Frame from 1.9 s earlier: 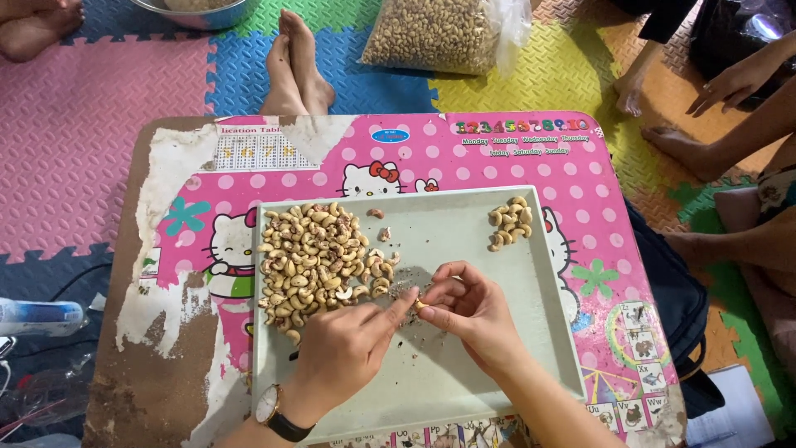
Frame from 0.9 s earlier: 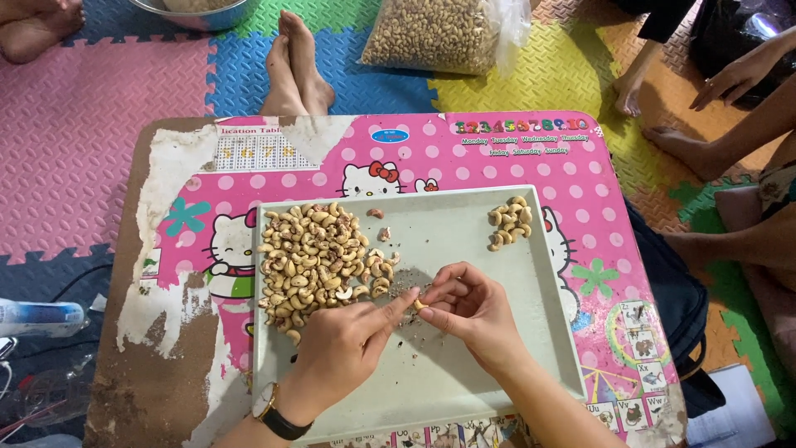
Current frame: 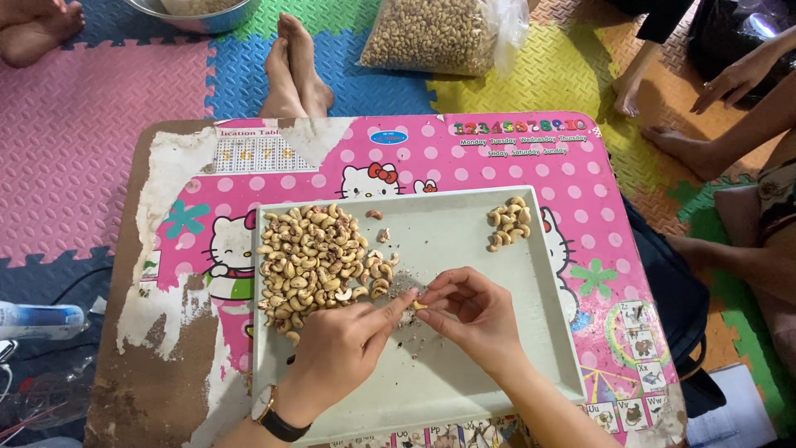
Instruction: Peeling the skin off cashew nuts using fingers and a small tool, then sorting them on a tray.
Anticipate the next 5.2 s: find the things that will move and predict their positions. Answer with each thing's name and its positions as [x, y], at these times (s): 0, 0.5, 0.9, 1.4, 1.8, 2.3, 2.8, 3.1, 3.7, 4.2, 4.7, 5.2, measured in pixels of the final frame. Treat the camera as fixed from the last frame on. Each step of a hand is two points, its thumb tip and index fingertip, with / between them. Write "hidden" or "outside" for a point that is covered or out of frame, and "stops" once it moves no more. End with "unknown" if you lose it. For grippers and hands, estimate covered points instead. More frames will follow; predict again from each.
small black-handled peeling knife: [354, 331] [358, 331] [365, 340] [356, 331] [367, 338] [354, 330] [367, 336] [357, 332] [369, 336] [372, 329] [375, 322] [376, 316]
left hand: [388, 321]/[416, 287] [392, 323]/[414, 297] [394, 321]/[418, 288] [388, 320]/[417, 288] [393, 321]/[416, 286] [390, 318]/[413, 283] [391, 322]/[415, 287] [389, 320]/[416, 285] [393, 319]/[401, 298] [395, 322]/[402, 305] [386, 319]/[386, 314] [388, 317]/[380, 318]
right hand: [422, 318]/[432, 289] [426, 318]/[434, 283] [426, 314]/[435, 285] [425, 316]/[435, 286] [422, 322]/[433, 289] [420, 321]/[432, 290] [421, 320]/[433, 291] [421, 321]/[431, 290] [420, 318]/[431, 287] [421, 317]/[430, 288] [434, 295]/[427, 282] [434, 293]/[412, 287]

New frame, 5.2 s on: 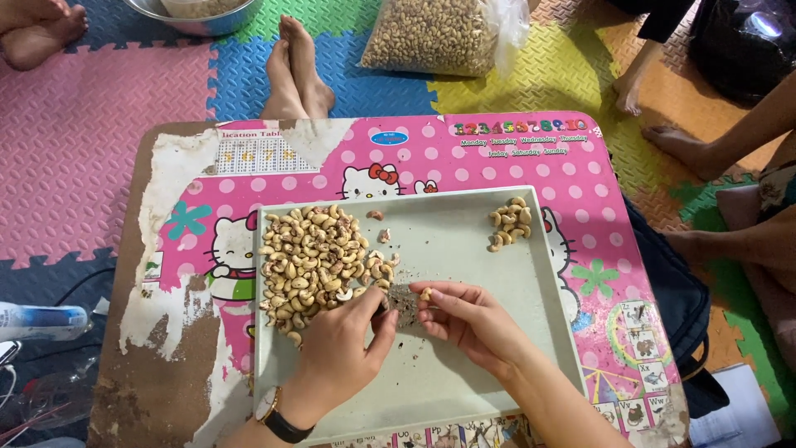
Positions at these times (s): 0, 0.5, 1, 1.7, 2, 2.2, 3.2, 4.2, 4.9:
small black-handled peeling knife: [377, 316] [362, 332] [361, 333] [365, 338] [367, 340] [366, 336] [368, 323] [373, 320] [376, 336]
left hand: [390, 318]/[381, 318] [396, 319]/[416, 280] [396, 321]/[416, 283] [388, 321]/[413, 282] [394, 319]/[412, 280] [395, 319]/[414, 279] [386, 319]/[415, 285] [391, 316]/[387, 311] [407, 335]/[405, 326]
right hand: [436, 293]/[413, 287] [435, 300]/[421, 290] [428, 309]/[413, 297] [433, 304]/[420, 285] [432, 305]/[424, 288] [431, 308]/[428, 291] [429, 309]/[430, 299] [430, 314]/[426, 285] [484, 232]/[475, 225]

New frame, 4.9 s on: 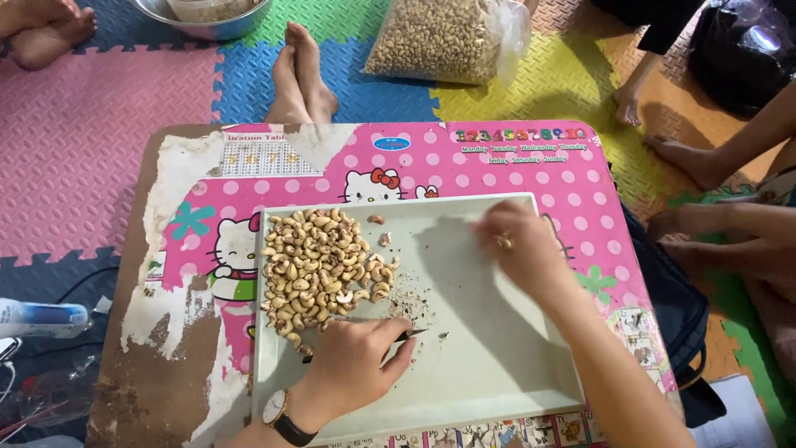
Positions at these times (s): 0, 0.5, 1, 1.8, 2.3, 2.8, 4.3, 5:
small black-handled peeling knife: [377, 341] [375, 346] [369, 320] [373, 332] [373, 326] [374, 326] [370, 318] [370, 320]
brown-skinned cashew piece: [376, 219] [388, 230] [401, 242] [409, 310] [401, 311] [404, 313] [409, 313] [404, 319]
left hand: [408, 341]/[406, 332] [410, 345]/[393, 349] [382, 325]/[385, 303] [401, 326]/[407, 300] [403, 326]/[394, 309] [402, 326]/[398, 315] [403, 326]/[399, 322] [400, 332]/[395, 334]
right hand: [487, 240]/[478, 232] [381, 221]/[381, 216] [411, 252]/[401, 238] [422, 324]/[414, 306] [414, 328]/[410, 314] [419, 327]/[412, 314] [415, 326]/[409, 306] [408, 339]/[402, 317]

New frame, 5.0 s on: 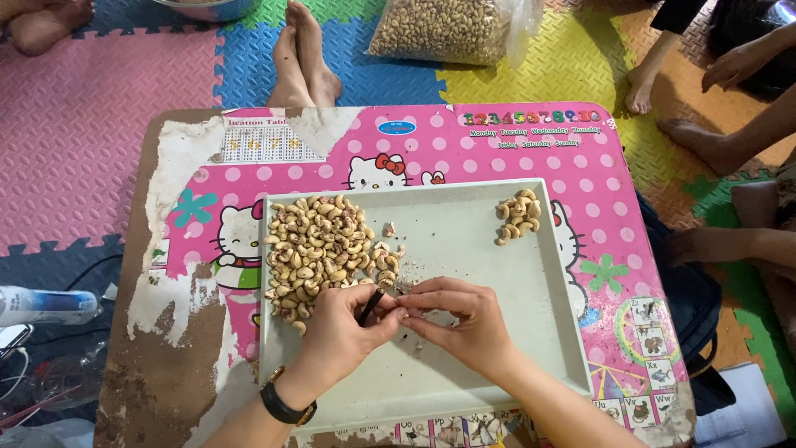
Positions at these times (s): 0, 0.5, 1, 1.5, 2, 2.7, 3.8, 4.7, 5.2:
small black-handled peeling knife: [369, 306] [366, 309] [361, 320] [362, 324] stops
brown-skinned cashew piece: [400, 305] [404, 302] [419, 288] [422, 290] [422, 289] [419, 292] [419, 293] [419, 297] [419, 289]
left hand: [399, 318]/[394, 320] [395, 310]/[398, 310] [394, 309]/[408, 270] [392, 313]/[415, 272] [397, 314]/[415, 275] [400, 311]/[411, 274] [403, 309]/[408, 277] [403, 312]/[409, 284] [398, 311]/[409, 289]
right hand: [406, 325]/[400, 303] [414, 322]/[407, 297] [423, 309]/[420, 278] [427, 304]/[420, 283] [425, 302]/[420, 281] [427, 307]/[419, 282] [426, 311]/[421, 289] [423, 311]/[419, 293] [432, 293]/[424, 286]

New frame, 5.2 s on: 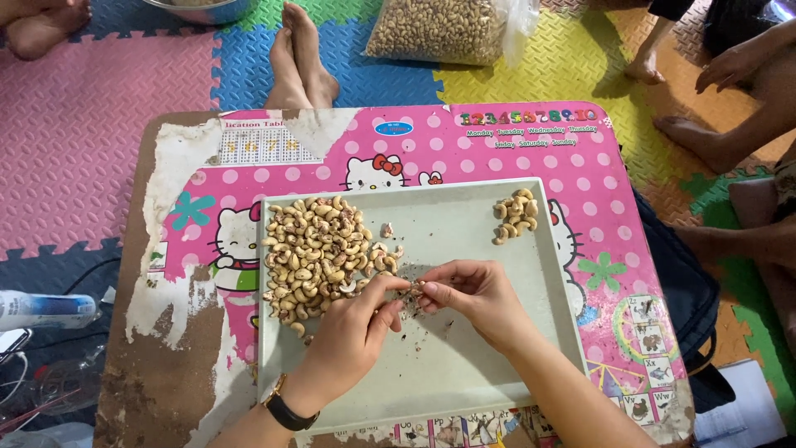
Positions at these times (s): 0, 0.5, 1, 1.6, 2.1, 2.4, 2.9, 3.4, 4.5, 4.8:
left hand: [395, 308]/[406, 286] [401, 316]/[415, 296] [390, 324]/[414, 292] [402, 316]/[409, 291] [407, 315]/[410, 281] [404, 316]/[411, 274] [404, 320]/[421, 288] [406, 321]/[421, 289] [400, 308]/[411, 275] [407, 313]/[423, 272]

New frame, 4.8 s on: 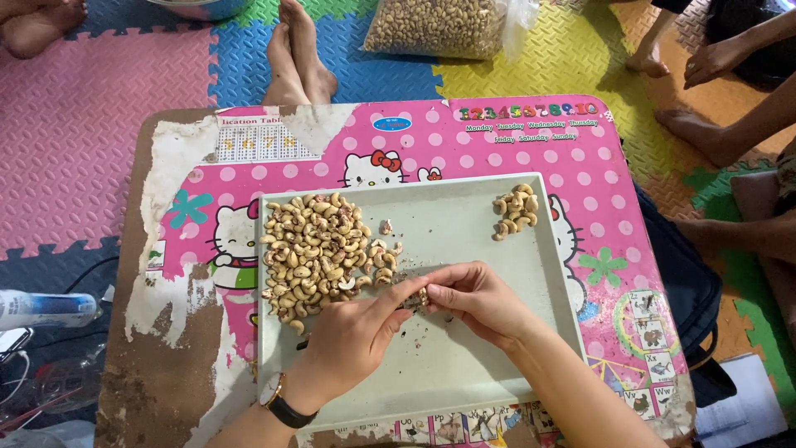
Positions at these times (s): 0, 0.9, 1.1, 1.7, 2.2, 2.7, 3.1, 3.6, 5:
left hand: [407, 312]/[422, 271] [391, 310]/[419, 279] [388, 310]/[417, 278] [401, 314]/[416, 287] [395, 310]/[416, 280] [395, 307]/[411, 272] stops

